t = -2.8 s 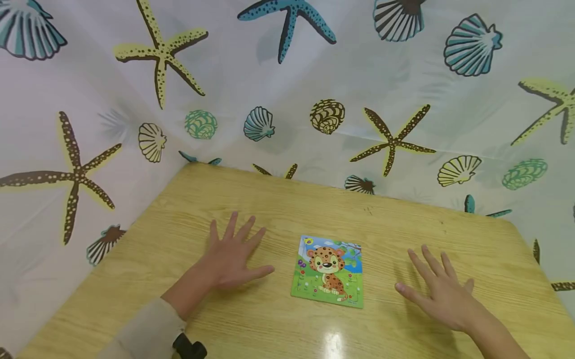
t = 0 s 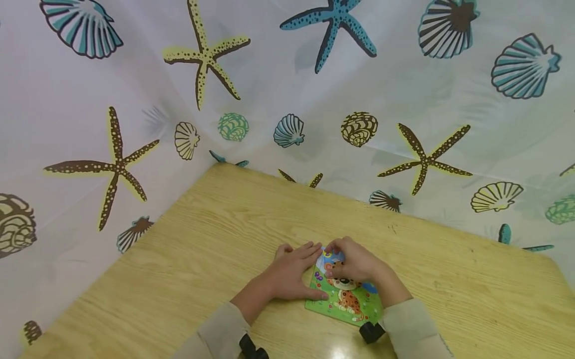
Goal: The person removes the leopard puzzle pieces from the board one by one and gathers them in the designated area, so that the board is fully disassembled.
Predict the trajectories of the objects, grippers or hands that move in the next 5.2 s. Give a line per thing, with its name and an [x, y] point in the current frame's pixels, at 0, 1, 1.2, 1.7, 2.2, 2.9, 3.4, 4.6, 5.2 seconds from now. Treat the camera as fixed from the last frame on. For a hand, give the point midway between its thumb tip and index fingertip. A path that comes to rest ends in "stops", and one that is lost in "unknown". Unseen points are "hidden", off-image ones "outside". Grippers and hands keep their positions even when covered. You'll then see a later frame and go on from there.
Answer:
puzzle piece with leopard ear and sky: [331, 263] [356, 257] [368, 263] [396, 276] [403, 278] [403, 280] hidden [413, 280] [413, 280]
right hand: [307, 253] [334, 244] [345, 249] [369, 259] [371, 261] [372, 255] [356, 250] [321, 256] [334, 251]

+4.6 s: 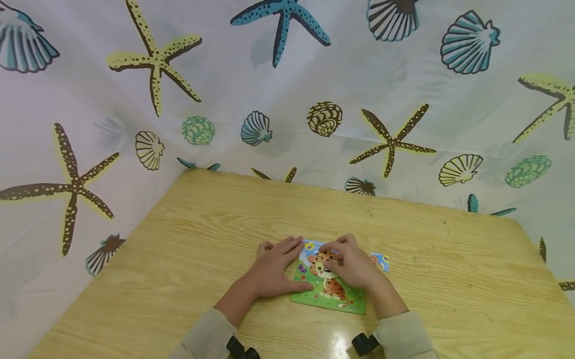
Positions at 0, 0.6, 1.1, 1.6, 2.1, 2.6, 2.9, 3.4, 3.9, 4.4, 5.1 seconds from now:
puzzle piece with leopard forehead: [329, 256] [330, 257] [329, 257] [329, 257] [330, 256] [342, 252] [355, 250] [381, 253] [400, 256] [406, 263] [407, 265]
right hand: [303, 248] [315, 242] [316, 241] [315, 243] [317, 243] [329, 240] [340, 239] [361, 241] [377, 244] [380, 250] [382, 249]

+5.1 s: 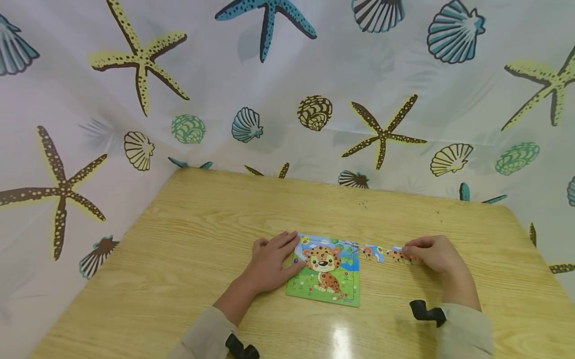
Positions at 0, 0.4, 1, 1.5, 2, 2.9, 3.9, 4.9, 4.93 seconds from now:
puzzle piece with sky and leafy branch: [345, 255] [345, 255] [345, 255] [345, 255] [344, 256] [349, 254] [387, 247] [426, 251] [428, 252]
right hand: [376, 241] [368, 231] [332, 240] [318, 248] [317, 252] [330, 240] [366, 233] [401, 238] [402, 238]

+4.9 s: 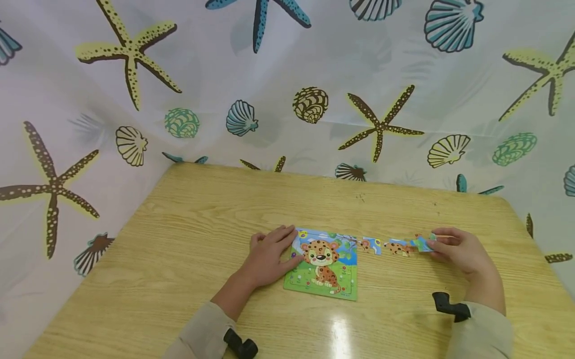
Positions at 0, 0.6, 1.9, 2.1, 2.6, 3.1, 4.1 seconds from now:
puzzle piece with sky and leafy branch: [424, 243] [430, 250] stops
right hand: [399, 230] [404, 237] [384, 225] [375, 222] [344, 227] [320, 233] [294, 245]

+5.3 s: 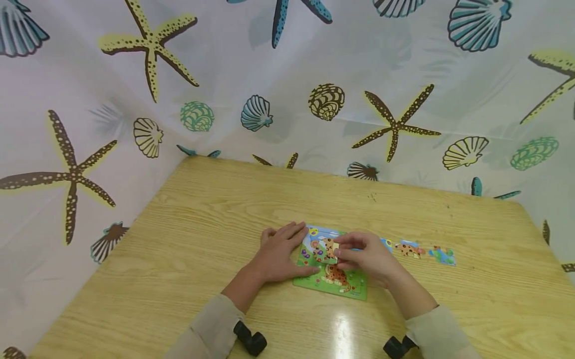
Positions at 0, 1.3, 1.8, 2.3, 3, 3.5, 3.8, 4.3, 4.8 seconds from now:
puzzle piece with leopard cheek and flowers: [326, 253] [381, 264] [380, 264] [379, 265] hidden hidden hidden [385, 263] [385, 263]
right hand: [315, 241] [361, 252] [360, 253] [360, 253] [336, 252] [315, 247] stops

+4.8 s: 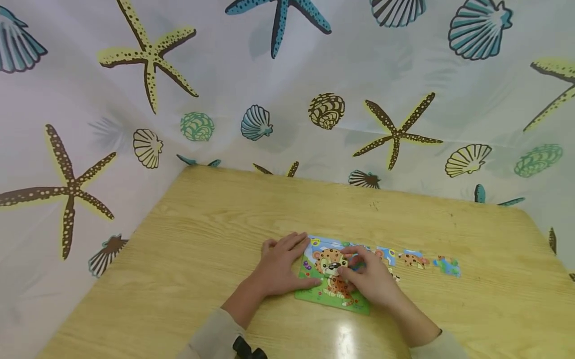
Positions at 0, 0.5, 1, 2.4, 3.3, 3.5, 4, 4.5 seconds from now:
puzzle piece with leopard face: [335, 268] [341, 269] [357, 272] [410, 273] [419, 280] [418, 279] [417, 281] hidden
right hand: [318, 254] [326, 255] [336, 258] [383, 260] [391, 269] [392, 270] [388, 263] [374, 259]

